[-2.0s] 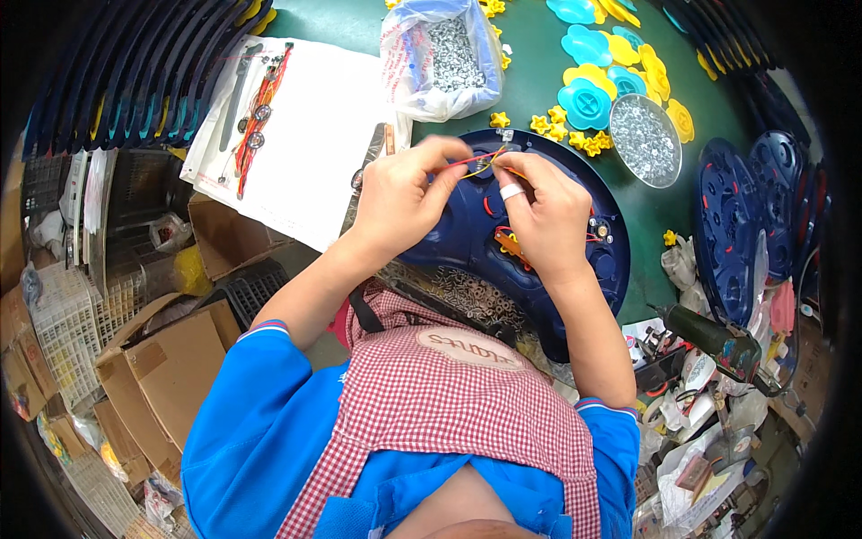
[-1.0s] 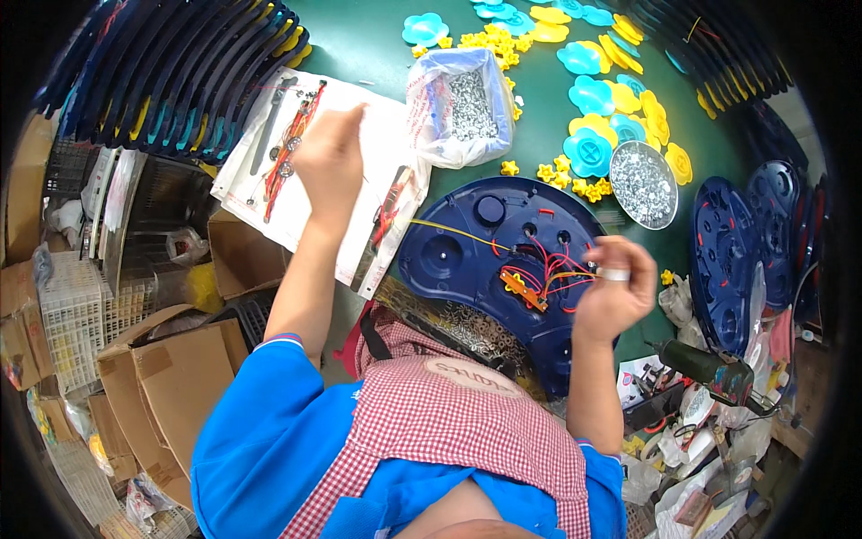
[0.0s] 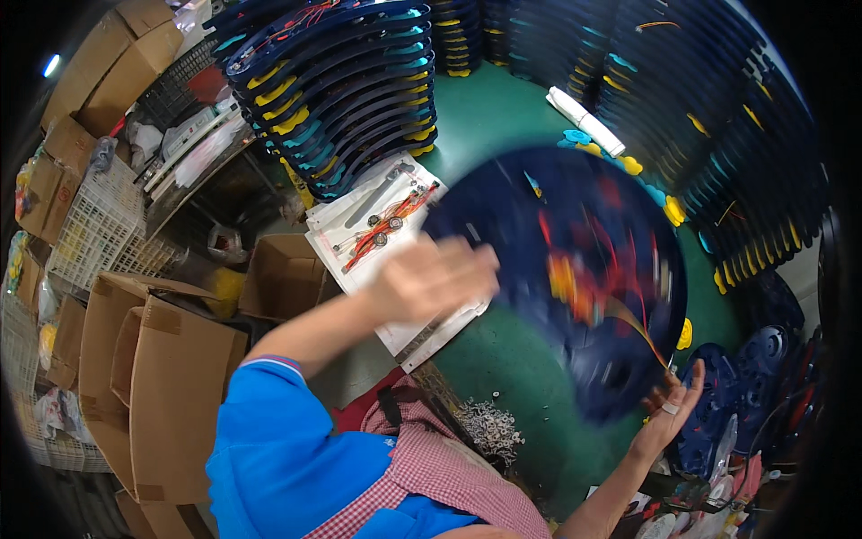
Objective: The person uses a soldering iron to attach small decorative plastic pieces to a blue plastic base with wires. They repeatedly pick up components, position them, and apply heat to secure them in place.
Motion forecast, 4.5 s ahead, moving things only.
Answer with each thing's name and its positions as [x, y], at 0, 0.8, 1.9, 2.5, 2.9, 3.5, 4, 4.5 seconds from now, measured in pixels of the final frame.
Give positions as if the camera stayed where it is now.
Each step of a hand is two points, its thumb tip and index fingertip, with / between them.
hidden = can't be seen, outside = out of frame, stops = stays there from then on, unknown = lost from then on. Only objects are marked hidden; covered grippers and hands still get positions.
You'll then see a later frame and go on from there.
navy blue curved plastic base: [576, 263] [286, 23] hidden hidden hidden hidden hidden hidden
navy blue curved plastic base: [706, 404] [706, 404] [706, 404] [706, 404] [706, 404] [706, 404] [708, 407] [623, 373]
turquoise plastic flower: [613, 311] [613, 311] [613, 311] [613, 311] [610, 311] [599, 415] [586, 444] [586, 444]
yellow plastic flower: hidden hidden hidden hidden hidden [564, 329] [519, 366] hidden
left hand: [467, 284]/[485, 275] [263, 65]/[223, 61] [344, 225]/[324, 202] [387, 222]/[381, 197] [553, 276]/[554, 262] [550, 330]/[568, 318] [526, 384]/[547, 366] [580, 279]/[588, 280]
right hand: [683, 386]/[691, 365] [624, 383]/[617, 376] [633, 378]/[628, 370] [634, 364]/[628, 357] [614, 311]/[632, 287] [597, 407]/[614, 392] [683, 415]/[691, 407] [695, 459]/[693, 428]

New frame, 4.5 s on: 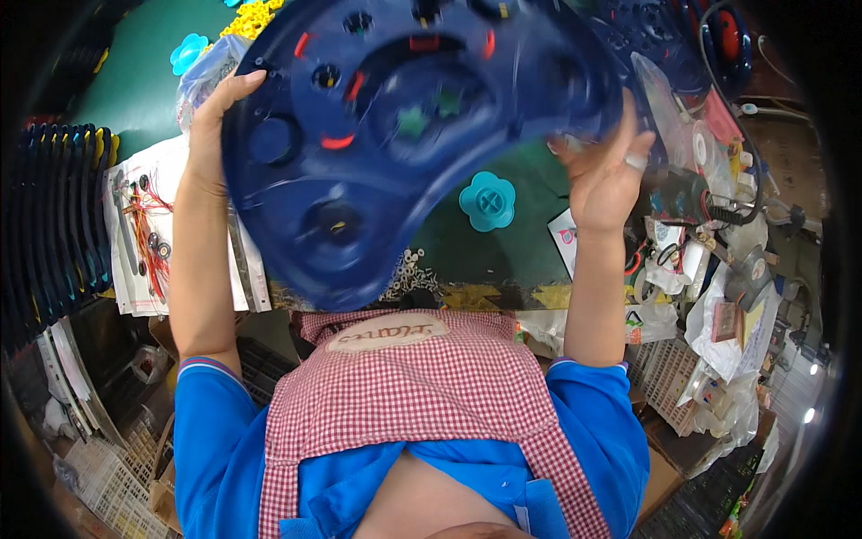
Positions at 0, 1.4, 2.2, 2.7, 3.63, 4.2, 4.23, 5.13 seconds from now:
navy blue curved plastic base: [411, 108] [406, 162] [408, 172] stops
left hand: [260, 80]/[289, 63] [295, 192]/[277, 172] [350, 99]/[349, 86] [393, 59]/[390, 53] [397, 197]/[403, 179] [399, 274]/[404, 264] [399, 276]/[404, 266] [393, 183]/[393, 184]
right hand: [649, 130]/[610, 90] [525, 212]/[545, 182] [532, 126]/[545, 97] [512, 78]/[514, 60] [440, 195]/[429, 181] [442, 244]/[440, 239] [441, 249]/[439, 245] [437, 193]/[437, 185]

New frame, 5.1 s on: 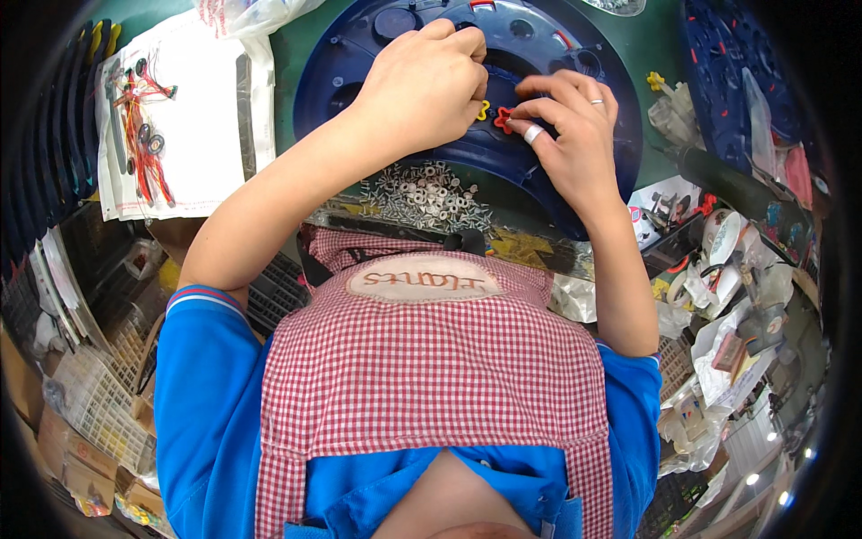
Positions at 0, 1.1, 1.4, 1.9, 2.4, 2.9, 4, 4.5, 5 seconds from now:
orange circuit board with red and yellow wires: hidden hidden [117, 103] [73, 125] [222, 111] [463, 162] [519, 126] [519, 125] [491, 115]
dark green electric screwdriver: [745, 197] [745, 197] [745, 197] [747, 187] [711, 248] [623, 254] [707, 217] [685, 199] [607, 241]
left hand: [470, 93]/[468, 93] [178, 119]/[166, 104] [117, 107]/[113, 111] unknown
right hand: [521, 121]/[523, 111] [530, 123]/[535, 115] [643, 156]/[652, 149] [745, 204]/[734, 148] [725, 324]/[717, 166] [625, 339]/[636, 125] [705, 289]/[723, 118] [657, 230]/[669, 65] [584, 313]/[594, 117]

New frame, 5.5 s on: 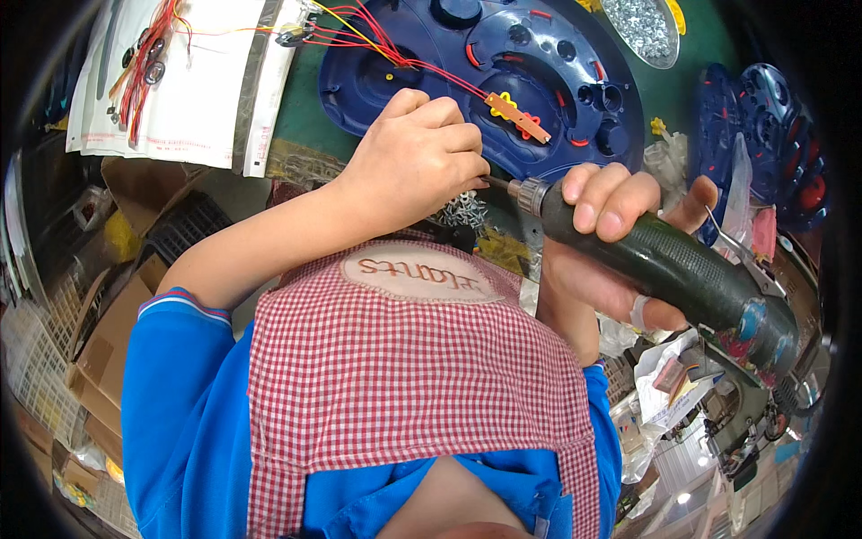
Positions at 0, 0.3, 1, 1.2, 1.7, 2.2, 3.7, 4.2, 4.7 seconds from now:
dark green electric screwdriver: [660, 263] [684, 266] [686, 202] [695, 204] [686, 239] [670, 277] [718, 127] [686, 63] [697, 66]
left hand: [467, 187]/[474, 168] [488, 183]/[493, 163] [482, 97]/[479, 93] [482, 95]/[479, 88] [481, 95]/[487, 85] [470, 202]/[480, 180] outside outside outside
right hand: [672, 366]/[723, 184] [693, 371]/[745, 185] [667, 234]/[681, 80] [696, 267]/[714, 97] [684, 321]/[720, 133] [674, 380]/[726, 188] [736, 234]/[710, 12] unknown

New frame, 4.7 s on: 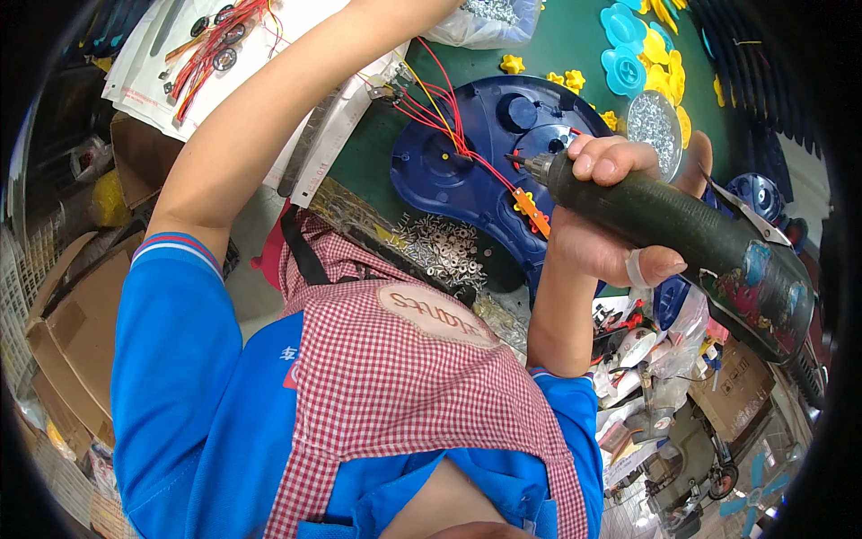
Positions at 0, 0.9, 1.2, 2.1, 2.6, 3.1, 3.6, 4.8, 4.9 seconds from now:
dark green electric screwdriver: [680, 236] [636, 267] [640, 260] [594, 211] [632, 278] [664, 310] [665, 327] [612, 373] [614, 370]
left hand: outside [457, 189]/[457, 170] [456, 186]/[460, 170] [435, 162]/[446, 152] [462, 205]/[476, 189] [354, 99]/[363, 82] [336, 78]/[347, 62] [340, 108]/[362, 76] [329, 132]/[342, 92]
right hand: [680, 312]/[702, 135] [644, 364]/[695, 172] [648, 358]/[696, 174] [541, 252]/[561, 97] [632, 365]/[675, 173] [658, 385]/[713, 250] [653, 390]/[707, 273] [583, 396]/[635, 323] [592, 393]/[645, 316]

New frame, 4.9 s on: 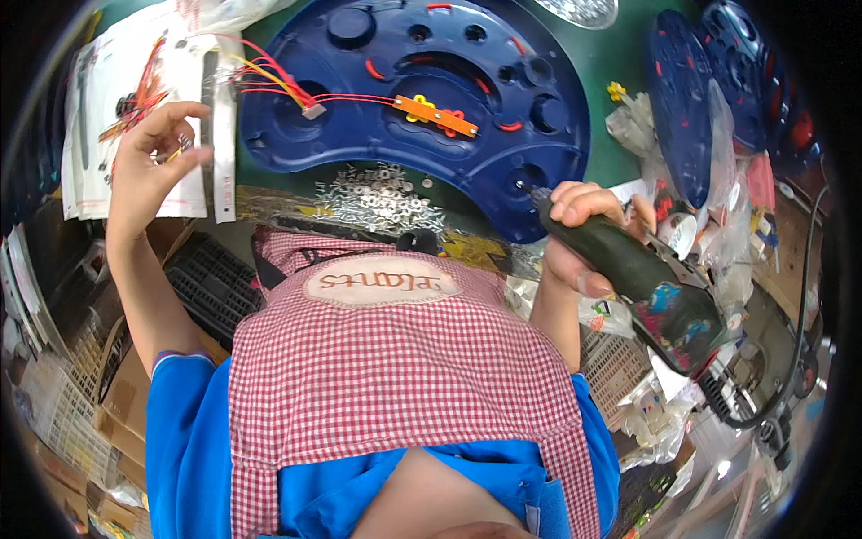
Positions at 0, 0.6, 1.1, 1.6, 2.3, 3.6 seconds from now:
orange circuit board with red and yellow wires: [435, 116] [433, 117] [336, 71] [431, 121] [446, 139] [456, 142]
dark green electric screwdriver: [633, 272] [680, 234] [687, 226] [669, 232] [720, 65] [718, 197]
left hand: [199, 163]/[202, 123] [244, 97]/[248, 72] [444, 154]/[477, 118] [531, 78]/[535, 65] [526, 95]/[531, 75] [506, 107]/[507, 88]
right hand: [610, 313]/[653, 185] [682, 302]/[704, 154] [671, 273]/[691, 129] [644, 258]/[651, 119] [724, 61]/[726, 21] [706, 295]/[736, 106]

